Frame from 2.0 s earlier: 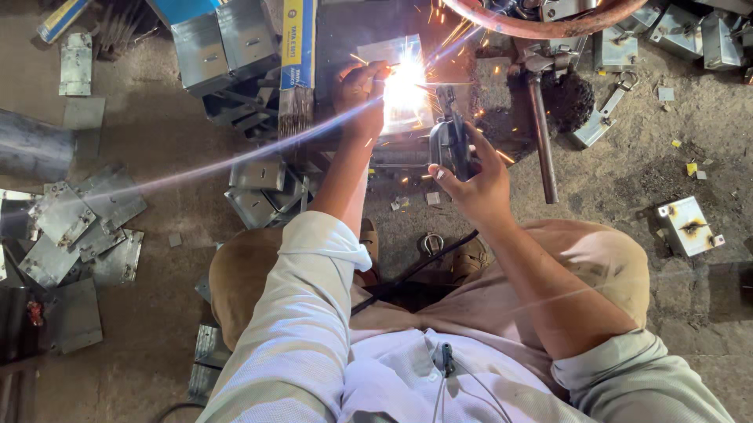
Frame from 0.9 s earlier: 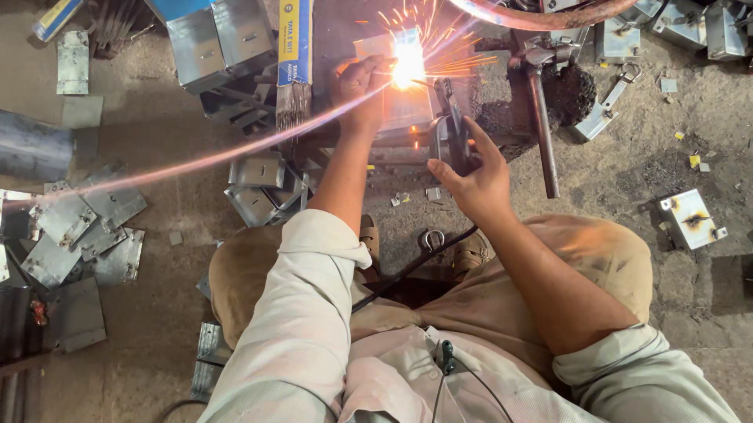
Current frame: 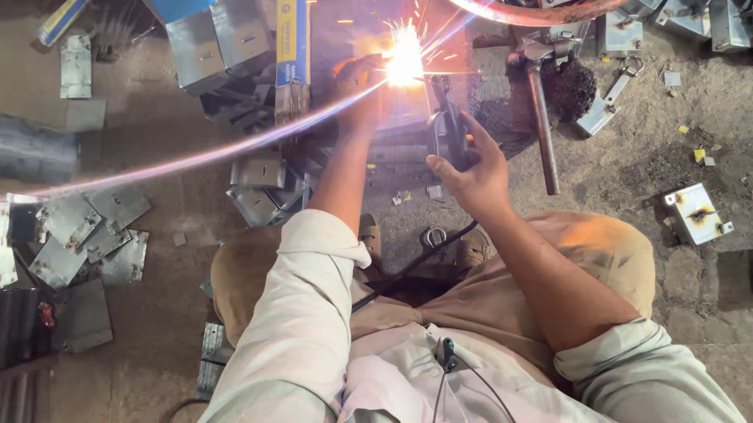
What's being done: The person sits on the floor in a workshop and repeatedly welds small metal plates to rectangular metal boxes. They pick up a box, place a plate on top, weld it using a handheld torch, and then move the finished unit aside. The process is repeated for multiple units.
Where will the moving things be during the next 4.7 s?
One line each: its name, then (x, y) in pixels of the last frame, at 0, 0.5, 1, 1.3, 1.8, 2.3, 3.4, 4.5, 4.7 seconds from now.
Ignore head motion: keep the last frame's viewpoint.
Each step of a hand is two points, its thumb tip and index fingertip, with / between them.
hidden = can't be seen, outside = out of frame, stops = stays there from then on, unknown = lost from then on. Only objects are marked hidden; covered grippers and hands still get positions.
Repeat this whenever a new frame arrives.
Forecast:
black welding electrode holder: (449, 129) (506, 113) (533, 115) (550, 117) (554, 124) (503, 138) (475, 138) (470, 137) (481, 132)
rectangular metal box: (394, 76) (386, 86) (365, 78) (361, 92) (386, 82) (407, 108) (415, 97) stops
left hand: (379, 66)/(381, 59) (390, 108)/(348, 92) (379, 114)/(331, 104) (316, 146)/(393, 136) (343, 135)/(373, 102) (364, 157)/(349, 72) (361, 146)/(352, 75) (363, 144)/(353, 73) (373, 140)/(353, 63)
right hand: (430, 160)/(464, 111) (491, 126)/(518, 91) (524, 138)/(533, 105) (551, 126)/(537, 131) (555, 138)/(547, 129) (485, 158)/(512, 121) (464, 161)/(481, 127) (457, 166)/(477, 127) (475, 150)/(489, 115)

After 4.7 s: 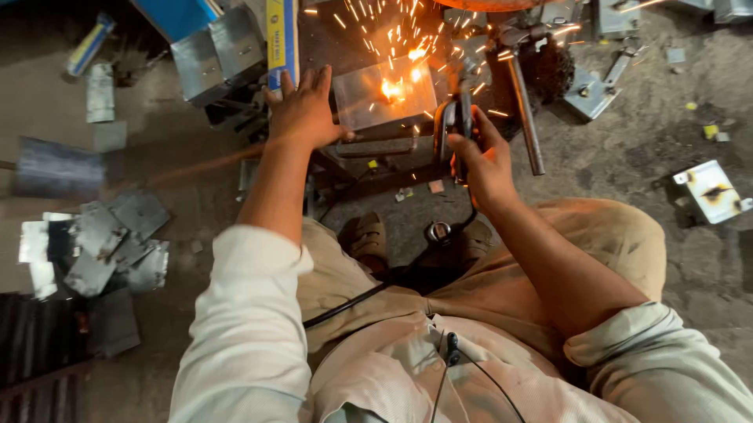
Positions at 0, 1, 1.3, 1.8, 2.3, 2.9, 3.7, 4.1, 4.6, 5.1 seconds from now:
black welding electrode holder: (459, 123) (385, 159) (387, 157) (388, 157) (389, 158) (391, 149) outside (674, 323) hidden hidden
rectangular metal box: (384, 93) (351, 120) (351, 120) (351, 120) (351, 120) (351, 120) (389, 96) (404, 163) outside hidden
left hand: (357, 140)/(332, 67) (479, 243)/(481, 210) (481, 243)/(482, 212) (483, 240)/(479, 213) (482, 242)/(480, 214) (469, 230)/(483, 202) (368, 140)/(340, 61) (404, 160)/(453, 104) (701, 277)/(726, 204) (323, 205)/(326, 185)
right hand: (453, 141)/(467, 106) (387, 193)/(387, 157) (390, 189)/(391, 152) (396, 191)/(393, 154) (398, 191)/(396, 155) (408, 187)/(408, 138) outside (702, 314)/(666, 331) (723, 327)/(698, 346) outside/(748, 293)

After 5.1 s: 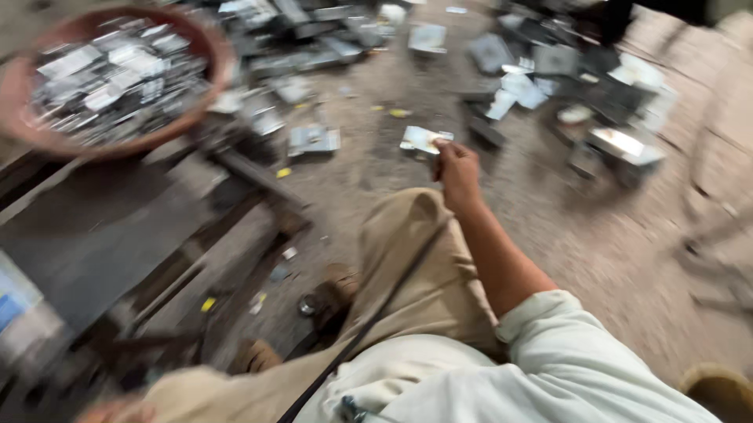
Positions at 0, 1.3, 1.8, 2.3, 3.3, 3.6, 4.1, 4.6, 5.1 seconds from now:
rectangular metal box: hidden outside (145, 274) (150, 283) (150, 261) (147, 266) (157, 280) (157, 280) (168, 276)
metal ring latch: hidden hidden hidden hidden hidden hidden (133, 189) (122, 268) (146, 261)
metal-handled hammer: (253, 174) (253, 174) (253, 174) (253, 174) (253, 174) (253, 174) (253, 174) (242, 154) (224, 155)
left hand: (163, 374)/(154, 356) outside (169, 307)/(173, 299) (206, 292)/(185, 286) (197, 109)/(180, 107) (205, 88)/(186, 100) (117, 183)/(122, 175) (99, 254)/(96, 255) (128, 242)/(126, 246)
right hand: (442, 142)/(441, 159) (264, 179)/(273, 182) (223, 220)/(238, 226) (231, 232)/(230, 227) (222, 251)/(220, 234) (232, 245)/(230, 228) (235, 214)/(232, 207) (285, 181)/(273, 159) (272, 192)/(270, 183)

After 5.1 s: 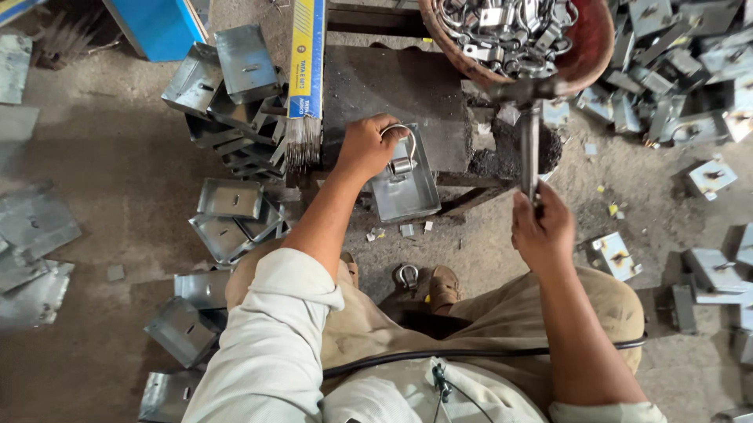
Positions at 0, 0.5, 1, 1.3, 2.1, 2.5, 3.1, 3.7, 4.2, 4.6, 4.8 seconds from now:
rectangular metal box: (402, 176) (411, 179) (403, 189) (408, 182) (406, 176) (407, 176) (408, 172) (404, 129) (407, 126) stops
metal ring latch: (399, 150) (410, 145) (407, 144) (406, 145) (406, 149) (406, 152) (403, 157) (401, 128) (404, 119) (401, 111) (403, 113)
metal-handled hammer: (531, 147) (473, 205) (503, 194) (505, 188) (725, 343) (489, 202) (467, 212) (539, 157) (540, 178) stops
left hand: (407, 129)/(401, 129) (408, 121)/(405, 112) (412, 127)/(412, 119) (410, 125)/(408, 118) (410, 129)/(406, 126) (414, 137)/(411, 131) (402, 137)/(399, 123) (399, 189)/(397, 167) (401, 116)/(401, 110) (401, 112)/(398, 101) (406, 113)/(396, 103)
right hand: (522, 202)/(524, 194) (487, 257)/(492, 239) (513, 241)/(509, 226) (512, 240)/(507, 227) (615, 269)/(602, 247) (497, 251)/(495, 245) (479, 243)/(489, 228) (526, 199)/(534, 175) (542, 213)/(556, 194) (611, 292)/(605, 298) (601, 299)/(585, 295)

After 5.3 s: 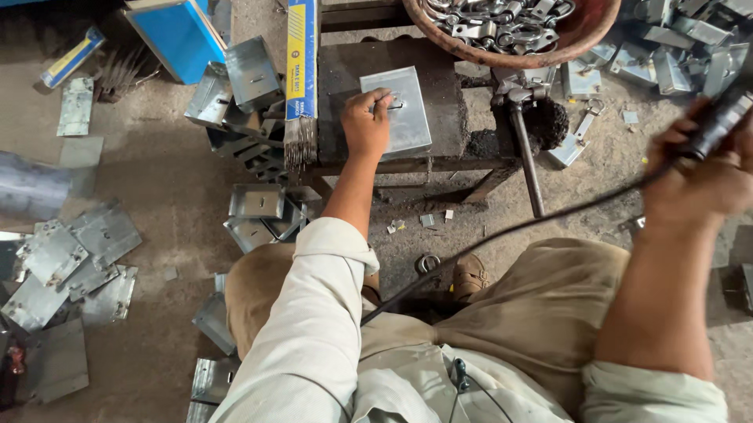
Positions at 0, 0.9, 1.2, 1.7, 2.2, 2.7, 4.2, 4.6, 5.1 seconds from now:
black welding electrode holder: (718, 120) (457, 146) (450, 149) (447, 150) (447, 149) (445, 150) (447, 148) stops
right hand: (749, 136)/(716, 117) (440, 170)/(466, 137) (435, 174)/(459, 141) (431, 175)/(458, 142) (430, 174)/(456, 140) (427, 173)/(450, 138) (433, 166)/(456, 139) (434, 170)/(454, 139) (437, 165)/(457, 129)

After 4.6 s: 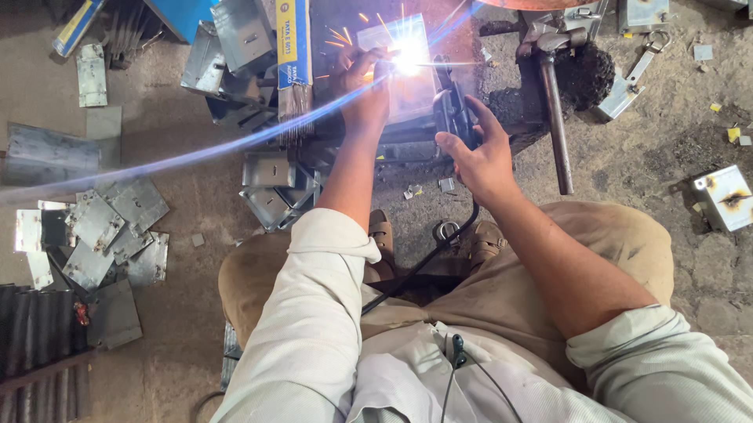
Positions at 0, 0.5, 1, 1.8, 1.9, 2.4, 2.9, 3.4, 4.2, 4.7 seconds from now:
black welding electrode holder: (453, 110) (455, 107) (517, 97) (572, 88) (573, 82) (533, 88) (478, 113) (473, 116) (474, 116) (524, 97)
rectangular metal box: (398, 68) (399, 63) (397, 77) (387, 70) (388, 67) (420, 88) (415, 83) (420, 83) stops
metal ring latch: (393, 64) (393, 67) (392, 70) (379, 48) (380, 44) (419, 85) (416, 81) hidden hidden (423, 77)
left hand: (386, 60)/(383, 52) (386, 57)/(382, 52) (382, 91)/(344, 77) (338, 126)/(415, 109) (342, 129)/(424, 116) (385, 140)/(370, 61) (377, 144)/(361, 63) (379, 142)/(363, 62) (378, 137)/(362, 60) (418, 159)/(409, 102)
right hand: (439, 138)/(466, 97) (441, 133)/(466, 86) (524, 98)/(522, 70) (582, 94)/(575, 67) (584, 92)/(574, 65) (526, 115)/(538, 82) (462, 143)/(487, 105) (459, 147)/(477, 107) (456, 144)/(481, 103) (517, 117)/(519, 81)

